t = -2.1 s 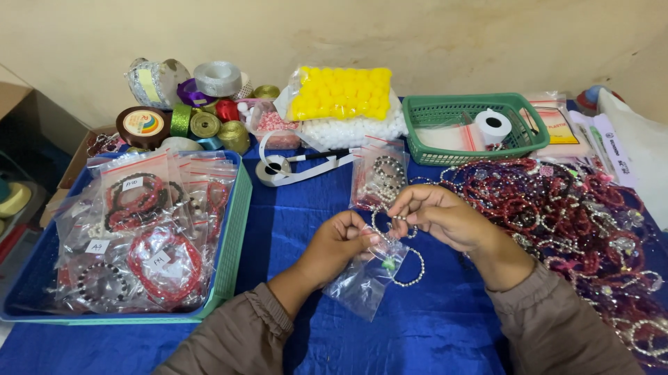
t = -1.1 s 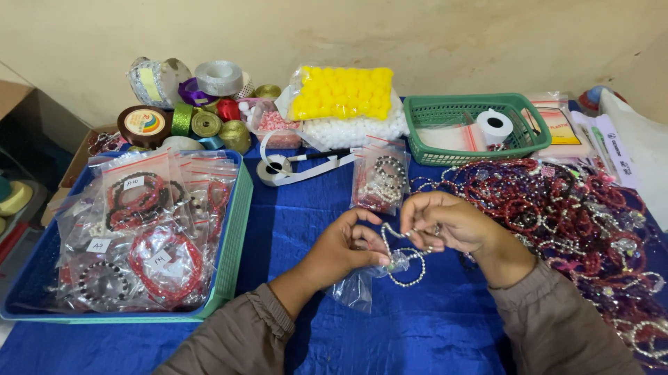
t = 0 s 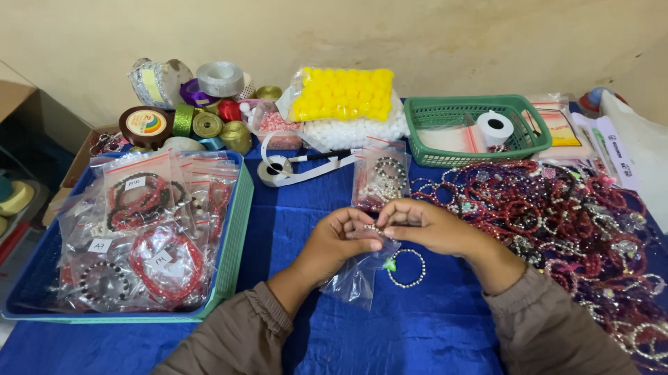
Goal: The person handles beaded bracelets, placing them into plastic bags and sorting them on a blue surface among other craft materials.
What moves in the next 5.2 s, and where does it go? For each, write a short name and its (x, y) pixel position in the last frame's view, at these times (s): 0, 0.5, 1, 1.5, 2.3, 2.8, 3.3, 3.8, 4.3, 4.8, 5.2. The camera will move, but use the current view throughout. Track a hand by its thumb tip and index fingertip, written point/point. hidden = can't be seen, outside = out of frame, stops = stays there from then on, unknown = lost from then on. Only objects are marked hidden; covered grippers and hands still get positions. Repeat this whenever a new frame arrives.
silver beaded bracelets with clear charm: (380, 233) (378, 229) (390, 228) (396, 241) (399, 247) (416, 247) (412, 247) (404, 255) (395, 246) (382, 275) (377, 271)
small clear zip bag: (357, 276) (357, 281) (356, 276) (378, 290) (387, 282) (395, 292) (387, 284) (381, 291) (382, 282) (380, 280) (379, 262)
left hand: (375, 244)/(372, 223) (373, 242)/(369, 222) (374, 240)/(369, 225) (383, 256)/(382, 248) (385, 256)/(384, 252) (394, 270)/(393, 259) (391, 259)/(392, 251) (394, 265)/(396, 256) (390, 260)/(391, 253) (391, 256)/(392, 249) (376, 233)/(372, 207)
right hand: (387, 233)/(380, 228) (389, 238)/(383, 234) (385, 248)/(382, 244) (399, 251)/(398, 255) (413, 240)/(412, 245) (407, 257)/(409, 241) (411, 247)/(404, 239) (400, 244)/(394, 238) (408, 237)/(401, 220) (400, 244)/(394, 235) (394, 238)/(387, 235)

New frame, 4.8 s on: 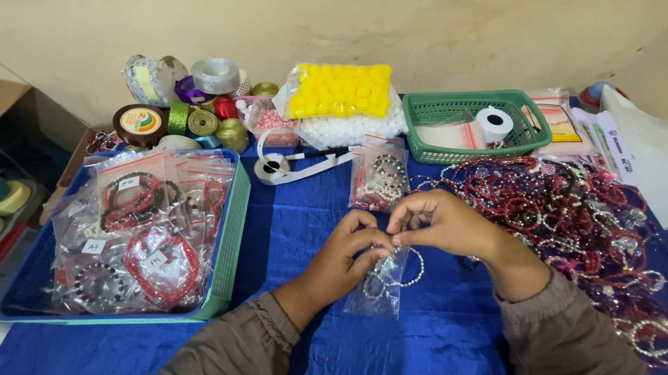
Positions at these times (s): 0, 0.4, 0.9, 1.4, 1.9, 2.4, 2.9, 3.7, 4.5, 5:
silver beaded bracelets with clear charm: (380, 274) (375, 270) (374, 240) (372, 276) (371, 268) (382, 251) (378, 259) (394, 268) (392, 272) (389, 264)
small clear zip bag: (378, 279) (377, 261) (378, 236) (372, 269) (373, 260) (385, 245) (380, 252) (396, 261) (395, 266) (391, 258)
left hand: (389, 254)/(390, 248) (374, 232)/(370, 205) (382, 262)/(381, 232) (372, 240)/(381, 237) (371, 230)/(377, 226) (389, 212)/(391, 209) (386, 222)/(388, 220) (383, 224)/(387, 225) (384, 230)/(382, 228) (387, 227)/(386, 223)
right hand: (398, 242)/(392, 233) (392, 236)/(385, 233) (399, 212)/(395, 208) (393, 235)/(386, 219) (391, 230)/(389, 230) (403, 215)/(400, 213) (399, 224)/(396, 222) (397, 229)/(396, 226) (395, 232)/(393, 231) (398, 227)/(394, 225)

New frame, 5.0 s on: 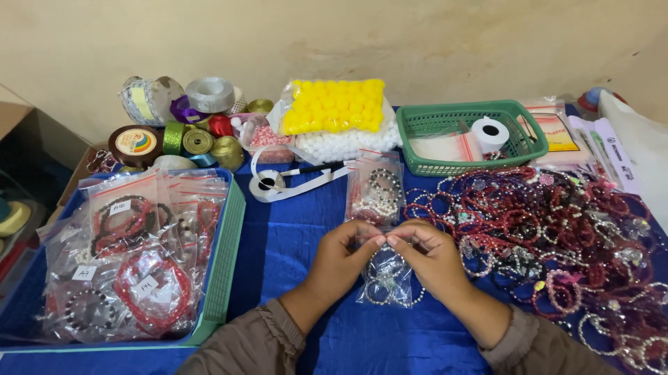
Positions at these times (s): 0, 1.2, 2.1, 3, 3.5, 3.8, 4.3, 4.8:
silver beaded bracelets with clear charm: (384, 279) (378, 263) (371, 221) (328, 191) (329, 183) (329, 189) stops
small clear zip bag: (386, 273) (379, 257) (370, 216) (326, 189) stops
left hand: (381, 242)/(380, 238) (358, 222)/(371, 223) (363, 227)/(361, 208) (333, 231)/(324, 192) (349, 229)/(344, 195) (397, 199)/(400, 169) (435, 145)/(436, 143) (433, 144)/(435, 141)
right hand: (393, 241)/(389, 239) (401, 231)/(393, 227) (391, 237)/(392, 226) (337, 211)/(334, 195) (392, 210)/(390, 192) (459, 148)/(462, 140) (473, 137)/(461, 133) (472, 143)/(465, 136)

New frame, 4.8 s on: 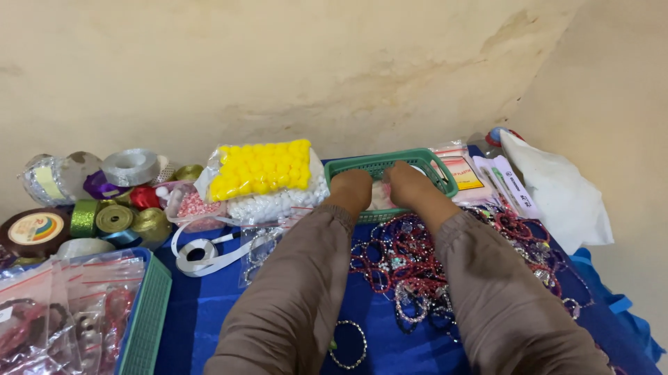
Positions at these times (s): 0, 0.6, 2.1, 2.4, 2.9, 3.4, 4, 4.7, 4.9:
small clear zip bag: hidden (382, 196) (309, 283) (287, 318) (292, 343) (296, 350) (279, 316) (293, 338) (294, 342)
left hand: (361, 194)/(363, 190) (358, 191)/(360, 187) (269, 280)/(279, 259) (253, 313)/(240, 279) (292, 336)/(284, 310) (304, 351)/(287, 335) (294, 338)/(284, 340) (286, 336)/(277, 333) (291, 341)/(282, 338)
right hand: (395, 190)/(389, 184) (386, 183)/(386, 179) (346, 272)/(340, 252) (316, 305)/(309, 282) (308, 320)/(303, 296) (307, 324)/(309, 302) (304, 326)/(302, 302) (310, 330)/(300, 305) (307, 329)/(301, 309)

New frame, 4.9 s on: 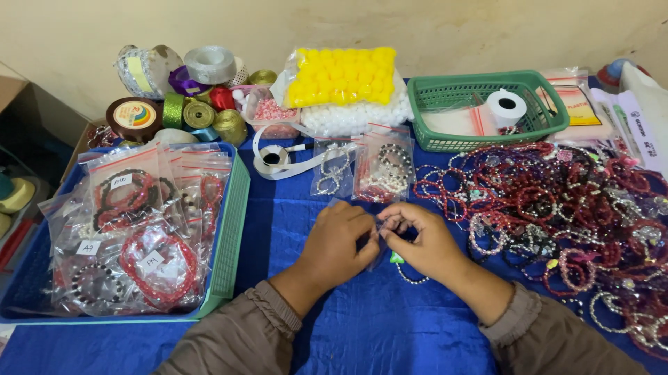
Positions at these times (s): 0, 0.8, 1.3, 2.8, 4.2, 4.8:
silver bracelet with green charm: (413, 265) (413, 265) (413, 265) (412, 262) (401, 214) (402, 215)
small clear zip bag: (375, 244) (374, 251) (371, 248) (367, 238) (373, 233) (367, 257)
left hand: (376, 241)/(368, 237) (376, 228)/(373, 224) (372, 225)/(369, 221) (369, 222)/(367, 225) (374, 213)/(372, 216) (377, 228)/(374, 205)
right hand: (385, 236)/(381, 218) (385, 228)/(385, 222) (377, 250)/(381, 205) (410, 267)/(389, 248) (420, 192)/(415, 193) (409, 208)/(410, 198)

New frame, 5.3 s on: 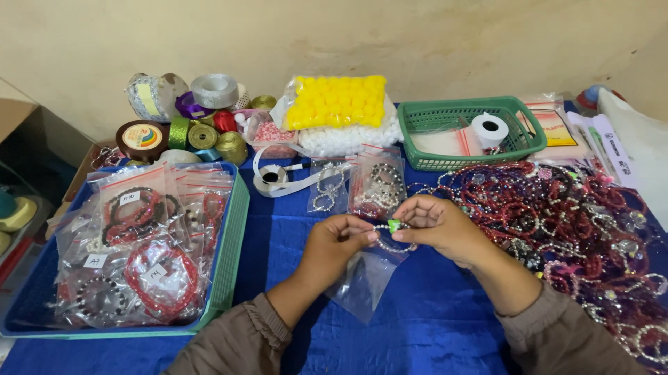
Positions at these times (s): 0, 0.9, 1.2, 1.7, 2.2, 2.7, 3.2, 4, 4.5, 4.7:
silver bracelet with green charm: (395, 237) (394, 244) (397, 237) (401, 232) (394, 257) (393, 258) (384, 280) (386, 278) (372, 285) (371, 285)
small clear zip bag: (364, 282) (384, 281) (389, 283) (381, 284) (378, 291) (383, 283) (378, 282) (381, 262) (370, 272) (370, 272)
left hand: (373, 236)/(373, 231) (374, 246)/(373, 240) (383, 259)/(386, 243) (382, 249)/(377, 243) (382, 249)/(380, 241) (381, 248)/(379, 242) (379, 244)/(377, 237) (377, 243)/(380, 237) (369, 240)/(373, 238) (369, 241)/(372, 239)
right hand: (398, 235)/(395, 219) (393, 246)/(395, 234) (396, 242)/(395, 230) (398, 239)/(392, 224) (397, 240)/(392, 237) (392, 235)/(392, 230) (386, 256)/(382, 255) (394, 231)/(390, 216) (388, 237)/(386, 217) (386, 238)/(383, 215)

